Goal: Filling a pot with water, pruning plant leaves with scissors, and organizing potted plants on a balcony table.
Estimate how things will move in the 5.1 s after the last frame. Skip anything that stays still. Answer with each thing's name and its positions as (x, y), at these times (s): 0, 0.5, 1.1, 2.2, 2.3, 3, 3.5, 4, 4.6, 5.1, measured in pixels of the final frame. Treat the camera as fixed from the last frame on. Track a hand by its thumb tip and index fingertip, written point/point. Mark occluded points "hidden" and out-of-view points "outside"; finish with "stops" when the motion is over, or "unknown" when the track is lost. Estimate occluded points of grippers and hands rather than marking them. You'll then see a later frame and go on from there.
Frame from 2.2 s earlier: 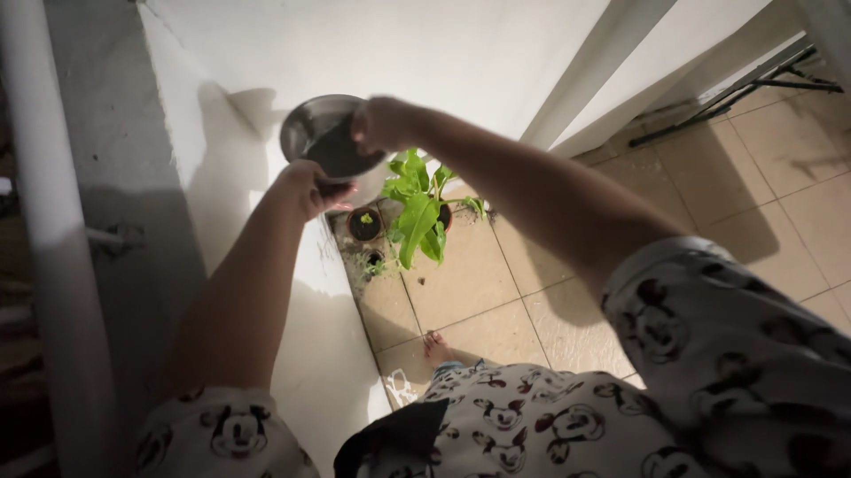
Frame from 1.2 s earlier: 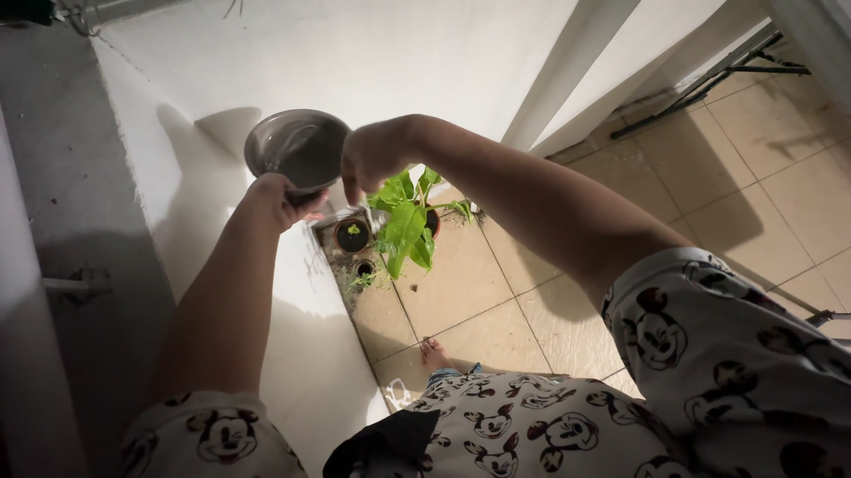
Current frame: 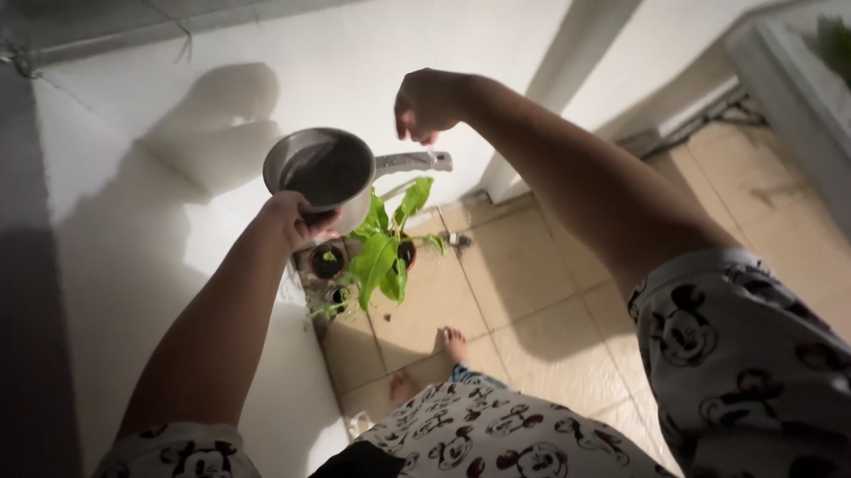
gray saucepan with long handle: (322, 175) (331, 148) (269, 231) (356, 167) (356, 170) (349, 173) (300, 217) (265, 246) (266, 249) (220, 290)
left hand: (308, 203)/(314, 210) (324, 180)/(334, 190) (271, 257)/(280, 264) (352, 197)/(366, 201) (349, 202)/(363, 208) (345, 202)/(351, 209) (301, 247)/(302, 258) (272, 273)/(283, 279) (273, 277)/(282, 279) (230, 324)/(241, 321)
right hand: (420, 138)/(402, 138) (330, 169)/(322, 160) (276, 123)/(273, 126) (399, 144)/(396, 146) (420, 126)/(415, 127) (351, 196)/(354, 197) (355, 164)/(390, 177) (297, 232)/(294, 235) (270, 243)/(284, 240) (296, 220)/(308, 224)

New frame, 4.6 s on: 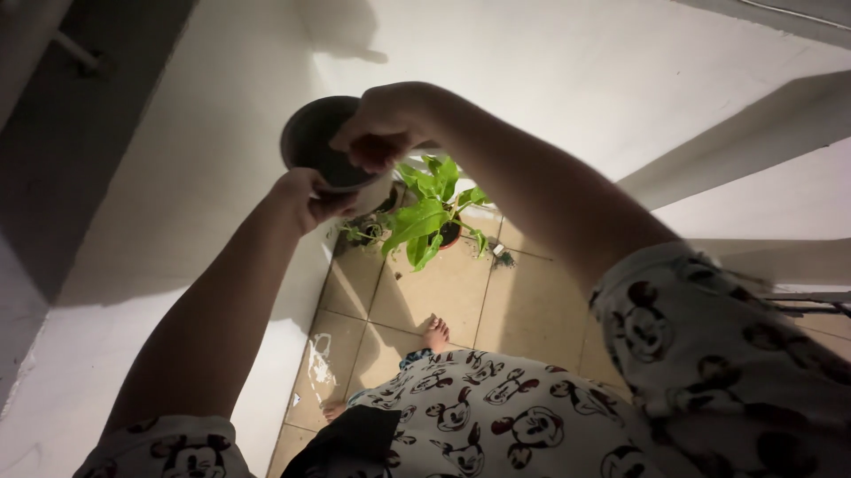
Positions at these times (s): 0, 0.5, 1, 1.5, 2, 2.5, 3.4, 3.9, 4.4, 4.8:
gray saucepan with long handle: (335, 150) (280, 160) (278, 165) (339, 140) (285, 158) (339, 155) (367, 148) (397, 123) (335, 148) (310, 158)
left hand: (325, 177)/(332, 184) (269, 193)/(280, 197) (267, 196)/(280, 203) (322, 170)/(331, 177) (285, 182)/(300, 185) (330, 182)/(335, 191) (351, 177)/(356, 185) (381, 154)/(390, 163) (326, 176)/(324, 190) (300, 188)/(308, 194)
right hand: (337, 144)/(350, 149) (372, 140)/(380, 150) (309, 146)/(298, 148) (311, 134)/(317, 145) (307, 166)/(307, 172) (341, 155)/(350, 154) (437, 159)/(448, 158) (372, 132)/(382, 138) (411, 33)/(423, 65) (482, 82)/(478, 83)

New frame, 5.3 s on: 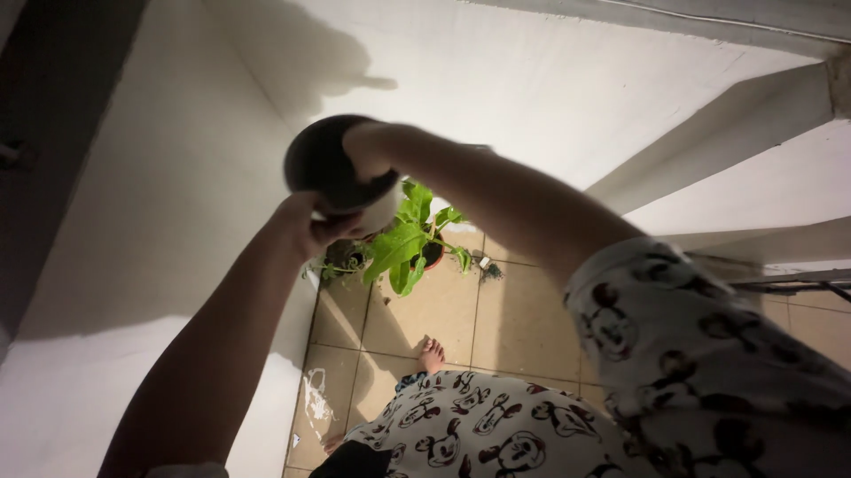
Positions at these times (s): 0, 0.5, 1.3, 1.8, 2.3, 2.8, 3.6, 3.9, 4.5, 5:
gray saucepan with long handle: (343, 170) (380, 148) (333, 157) (297, 174) (269, 214) (388, 206) outside outside outside outside
left hand: (333, 197)/(338, 204) (363, 179)/(373, 185) (327, 185)/(338, 192) (298, 199)/(311, 201) (261, 238)/(277, 234) (365, 219)/(378, 210) outside outside outside outside
right hand: (363, 178)/(363, 171) (452, 149)/(460, 140) (354, 160)/(362, 153) (320, 153)/(344, 173) (407, 127)/(401, 120) (496, 243)/(516, 206) outside outside outside outside

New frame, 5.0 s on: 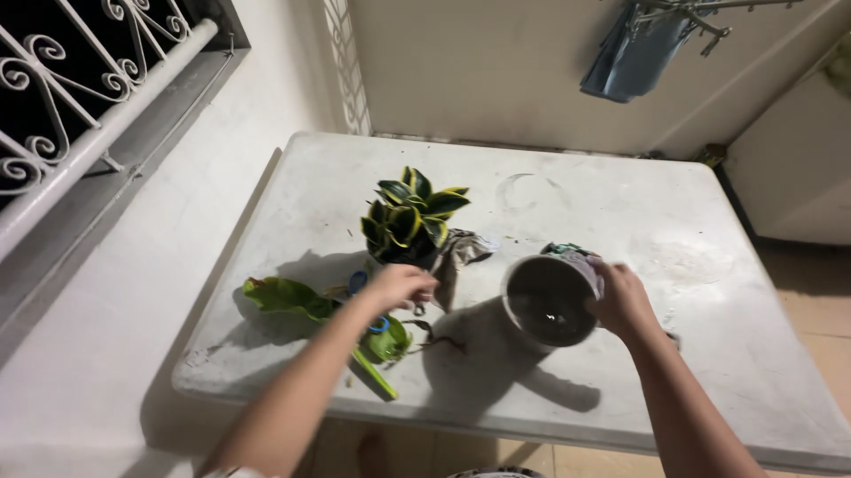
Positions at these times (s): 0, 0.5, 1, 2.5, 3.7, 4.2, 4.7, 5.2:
gray saucepan with long handle: (551, 301) (569, 307) stops
snake plant in black pot: (410, 226) (422, 211) (432, 224) (427, 233) (413, 227) (420, 227) (422, 219) (424, 219)
left hand: (430, 280)/(432, 284) (414, 248)/(388, 182) (403, 243)/(398, 210) (424, 285)/(408, 268) (404, 266)/(394, 235) (400, 239)/(404, 223) (408, 246)/(414, 216) (403, 254)/(410, 241)
right hand: (582, 305)/(588, 272) (416, 244)/(438, 205) (441, 229)/(456, 225) (472, 245)/(480, 237) (442, 206)/(450, 200) (445, 204)/(453, 197) (447, 199)/(453, 192) (453, 199)/(458, 191)

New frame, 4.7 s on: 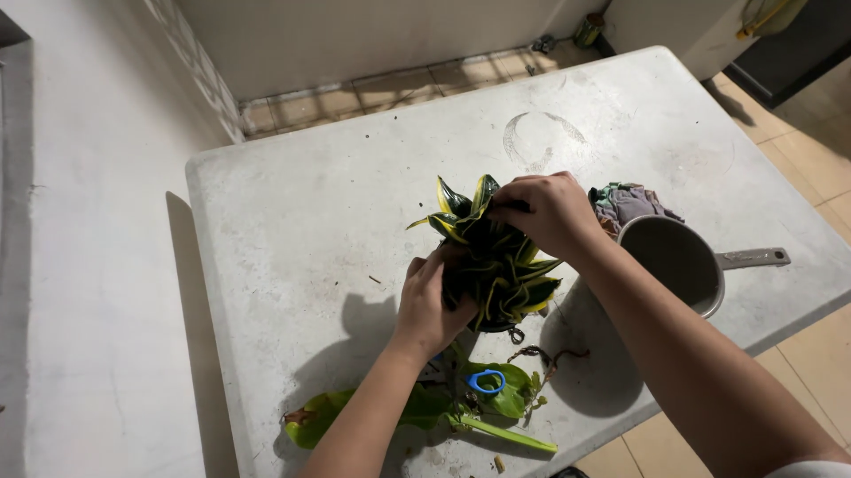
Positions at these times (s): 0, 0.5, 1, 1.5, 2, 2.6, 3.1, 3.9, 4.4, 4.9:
snake plant in black pot: (489, 259) (492, 257) (484, 274) (474, 280) (477, 289) (481, 286) (487, 278) (517, 277) (518, 266) (510, 260)
small snake plant offshoot: hidden hidden hidden hidden hidden hidden (526, 244) (554, 346) (573, 361) (573, 361)
left hand: (472, 294)/(463, 252) (469, 307)/(468, 285) (474, 331)/(456, 259) (470, 317)/(425, 274) (505, 326)/(426, 258) (505, 328)/(433, 256) (478, 331)/(421, 288) (415, 314)/(411, 308) (463, 255)/(444, 253) (499, 292)/(458, 278)
right hand: (495, 213)/(496, 199) (501, 209)/(500, 195) (502, 266)/(478, 225) (479, 295)/(472, 277) (464, 288)/(477, 276) (460, 287)/(485, 266) (537, 265)/(540, 230) (573, 369)/(566, 330) (529, 313)/(563, 273) (565, 247)/(560, 239)

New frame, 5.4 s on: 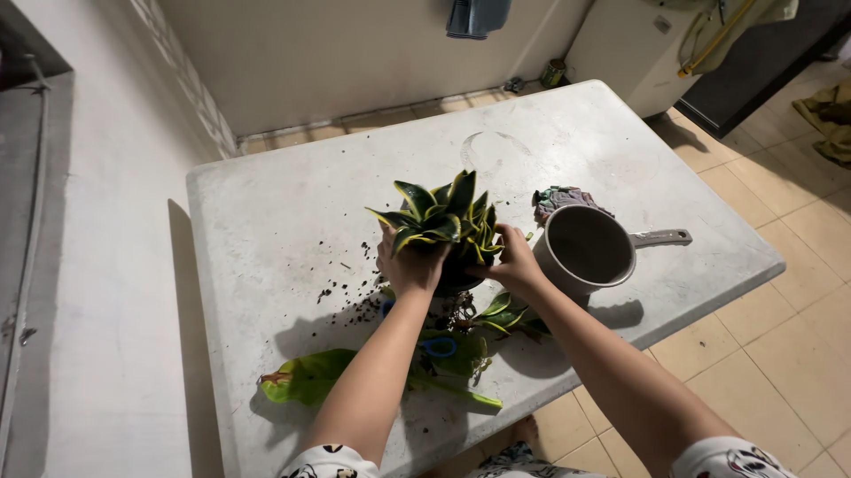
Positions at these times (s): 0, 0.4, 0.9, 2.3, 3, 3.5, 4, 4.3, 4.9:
left hand: (456, 238)/(384, 217) (443, 241)/(399, 227) (444, 241)/(407, 227) (432, 239)/(385, 233) (429, 245)/(380, 233) (436, 242)/(377, 226) (444, 252)/(372, 229) (467, 276)/(380, 225) (448, 247)/(389, 234)
right hand: (472, 271)/(492, 228) (470, 269)/(482, 236) (471, 265)/(496, 207) (458, 278)/(480, 268) (468, 268)/(479, 267) (471, 273)/(482, 257) (477, 276)/(487, 264) (466, 283)/(481, 272) (469, 274)/(487, 266)

